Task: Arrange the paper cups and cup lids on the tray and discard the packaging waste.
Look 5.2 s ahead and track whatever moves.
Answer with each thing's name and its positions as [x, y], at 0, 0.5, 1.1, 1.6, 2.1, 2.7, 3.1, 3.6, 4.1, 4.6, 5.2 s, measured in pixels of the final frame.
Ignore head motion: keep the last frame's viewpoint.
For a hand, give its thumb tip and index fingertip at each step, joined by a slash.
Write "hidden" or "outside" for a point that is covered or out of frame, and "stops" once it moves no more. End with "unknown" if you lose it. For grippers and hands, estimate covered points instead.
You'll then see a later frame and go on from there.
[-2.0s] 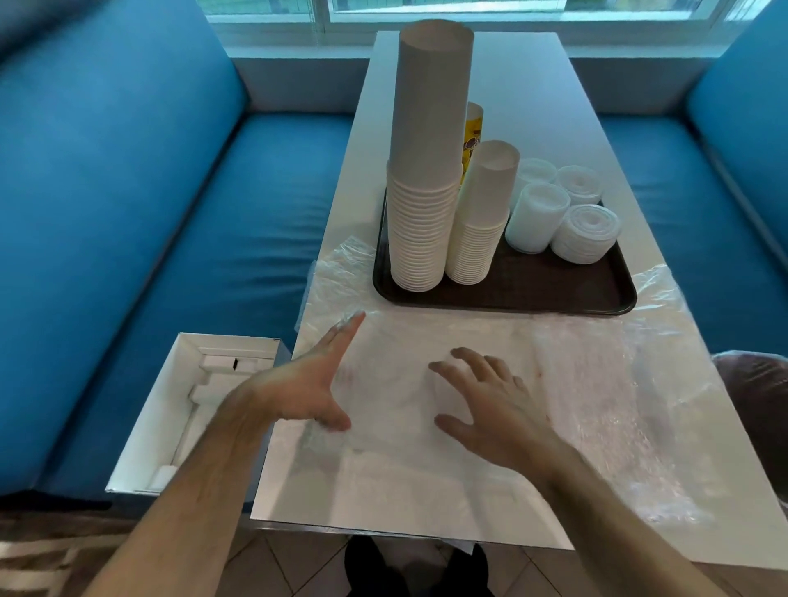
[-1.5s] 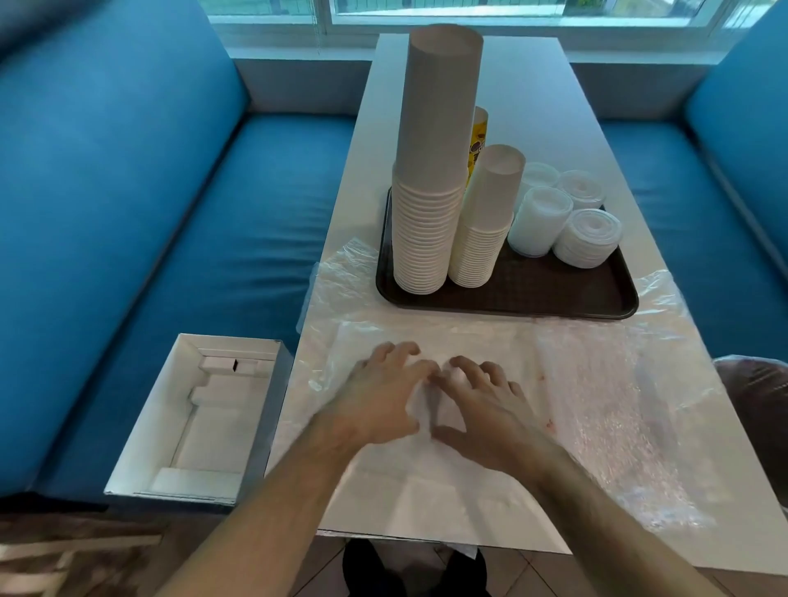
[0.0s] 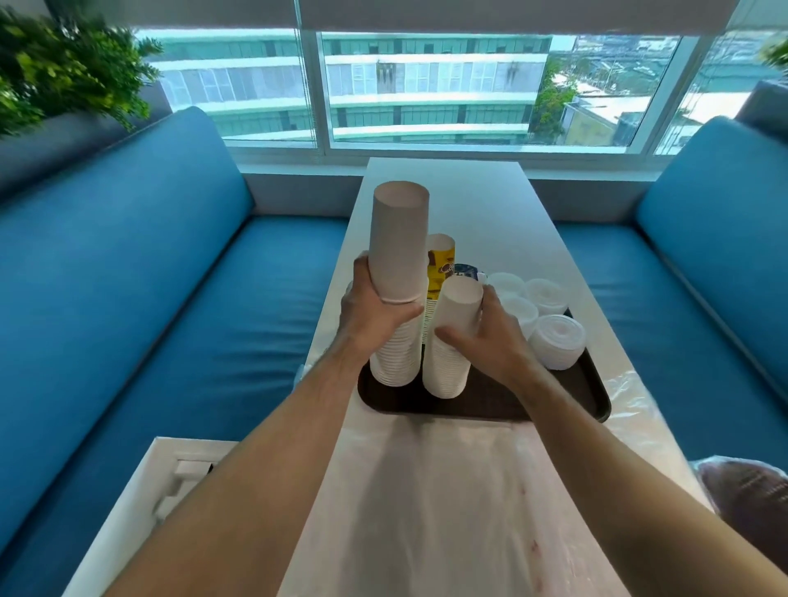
tall stack of large white paper cups: [398, 286] [397, 285] [397, 285] [397, 285] [397, 285] [402, 294] [403, 265] [402, 229] stops
stack of small white paper cups: [452, 338] [458, 337] [454, 346] [450, 349] [443, 349] [443, 349] [443, 349] [443, 349] [443, 349] [439, 349] [436, 295]
paper cup stack with yellow printed top: [438, 277] [438, 277] [462, 284] [494, 333] [502, 347] stops
left hand: [429, 303]/[378, 253] [434, 313]/[416, 277] [465, 310]/[471, 285] [462, 315]/[468, 285] [430, 326]/[428, 308] [409, 333]/[359, 285] [408, 304]/[370, 258] [407, 264]/[375, 226] [368, 311]/[363, 291] [354, 388]/[361, 370] [355, 393]/[370, 374]
right hand: [438, 328]/[466, 290] [458, 257]/[468, 218] [448, 274]/[449, 237] [491, 306]/[488, 264] [496, 317]/[501, 266] [397, 277]/[418, 209] [402, 263]/[410, 210] [404, 228]/[411, 181] [418, 223]/[427, 204] [447, 339]/[423, 293] [433, 286]/[432, 240]

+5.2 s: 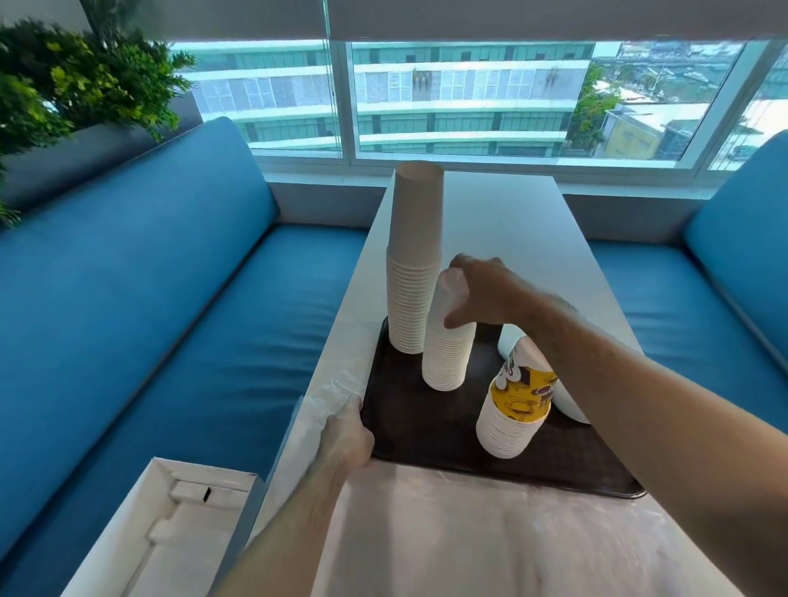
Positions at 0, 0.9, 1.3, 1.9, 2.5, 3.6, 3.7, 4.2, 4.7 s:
paper cup stack with yellow printed top: [517, 401] [516, 398] [496, 363] stops
frosted white plastic bag: [406, 548] [406, 548] [406, 548] [406, 548] [406, 548] [401, 558] [399, 560] [450, 537] [419, 475]
left hand: [354, 436]/[371, 416] [356, 438]/[371, 415] [358, 435]/[373, 413] [357, 436]/[371, 412] [361, 426]/[367, 411] outside/[417, 538] [433, 596]/[405, 519] [396, 547]/[393, 536] [370, 479]/[374, 482]
right hand: [444, 325]/[447, 272] [523, 405]/[501, 338] [496, 363]/[495, 303] [490, 353]/[491, 293] [487, 351]/[500, 280] [483, 519]/[478, 521] [475, 514]/[466, 520] [443, 439]/[426, 420] [464, 520]/[443, 501]

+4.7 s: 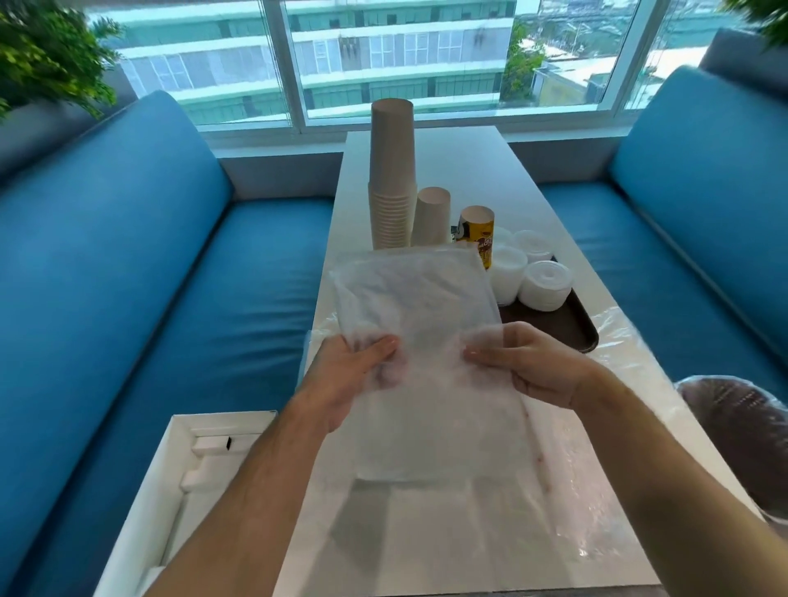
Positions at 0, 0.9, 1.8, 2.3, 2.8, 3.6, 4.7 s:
frosted white plastic bag: [425, 363] [463, 367] [438, 338] [443, 343] [458, 367] [420, 349] [765, 356]
left hand: [397, 342]/[401, 343] [369, 367]/[400, 346] [430, 345]/[421, 301] [411, 339]/[418, 333] [389, 348]/[417, 348] [408, 372]/[403, 309] [705, 362]/[711, 338]
right hand: [472, 353]/[453, 351] [496, 314]/[491, 313] [467, 317]/[437, 321] [468, 333]/[447, 331] [478, 327]/[479, 328] [450, 345]/[435, 322] [776, 392]/outside

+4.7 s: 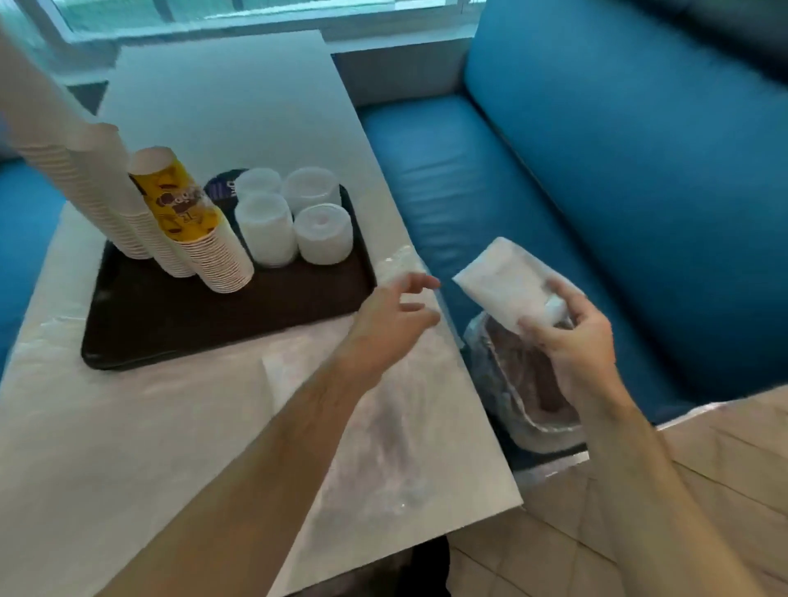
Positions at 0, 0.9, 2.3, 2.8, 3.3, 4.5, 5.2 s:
frosted white plastic bag: [515, 287] [523, 365] [500, 388] [500, 388] [500, 388] [500, 388] hidden
clear plastic bag with red print: [357, 431] [357, 431] [354, 425] [354, 427] [353, 423] [316, 369] [323, 382]
left hand: [435, 312]/[443, 282] [519, 378]/[520, 378] [293, 414]/[268, 390] [289, 406]/[289, 394] [293, 400]/[290, 406] [279, 371]/[290, 354] [246, 349]/[251, 348]
right hand: [519, 325]/[540, 280] [532, 386]/[541, 374] [389, 381]/[406, 392] [380, 395]/[393, 406] [376, 394]/[381, 399] [351, 341]/[340, 331] [372, 344]/[350, 335]

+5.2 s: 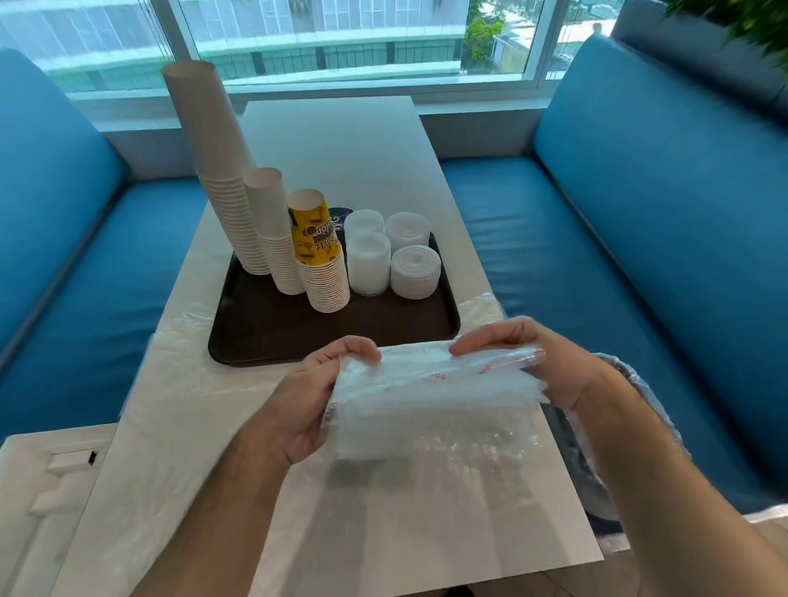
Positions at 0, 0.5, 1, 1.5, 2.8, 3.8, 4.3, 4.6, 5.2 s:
clear plastic bag with red print: [433, 400] [443, 458] [434, 350] [468, 332] [584, 413] [587, 425] stops
thin clear plastic sleeve: [332, 480] [332, 480] [332, 480] [332, 480] [332, 480] [332, 480] [332, 480] [332, 480] [270, 476]
left hand: [364, 362]/[380, 361] [413, 437]/[448, 415] [429, 366]/[429, 312] [472, 355]/[446, 279] [581, 432]/[581, 423] [422, 443]/[432, 412] [308, 552]/[320, 479] [277, 543]/[283, 468] [285, 528]/[303, 476]
right hand: [473, 374]/[461, 363] [452, 367]/[426, 379] [481, 319]/[465, 279] [492, 351]/[483, 296] [590, 437]/[578, 404] [507, 430]/[506, 404] [427, 493]/[459, 448] [414, 491]/[451, 450] [416, 461]/[431, 432]

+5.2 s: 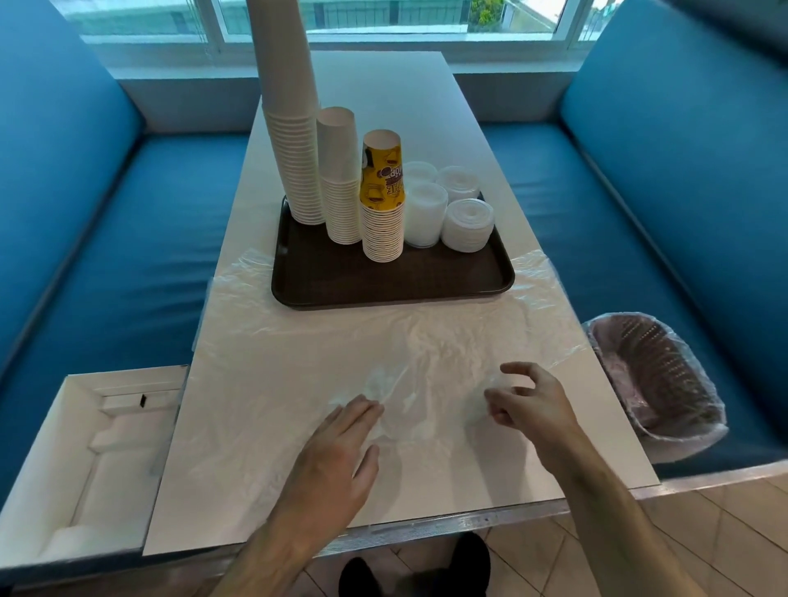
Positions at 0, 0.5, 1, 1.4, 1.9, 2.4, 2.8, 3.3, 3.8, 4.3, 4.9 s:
thin clear plastic sleeve: [388, 388] [394, 386] [392, 387] [392, 387] [387, 397] [389, 401] [366, 397] [449, 402] [446, 401] [449, 401] [437, 402]
left hand: [379, 445]/[386, 404] [457, 472]/[443, 446] [466, 457]/[454, 398] [419, 517]/[404, 425] [338, 481]/[347, 430] [247, 410]/[266, 373] [450, 416]/[446, 363] [434, 440]/[426, 382] [428, 463]/[417, 428] [434, 442]/[409, 413] [414, 431]/[398, 379]
right hand: [487, 396]/[498, 371] [542, 421]/[552, 397] [548, 414]/[560, 386] [529, 432]/[544, 398] [525, 434]/[534, 403] [491, 441]/[502, 409] [407, 372]/[417, 381] [508, 379]/[510, 374] [515, 394]/[533, 362] [531, 381]/[542, 370] [468, 409]/[474, 367]

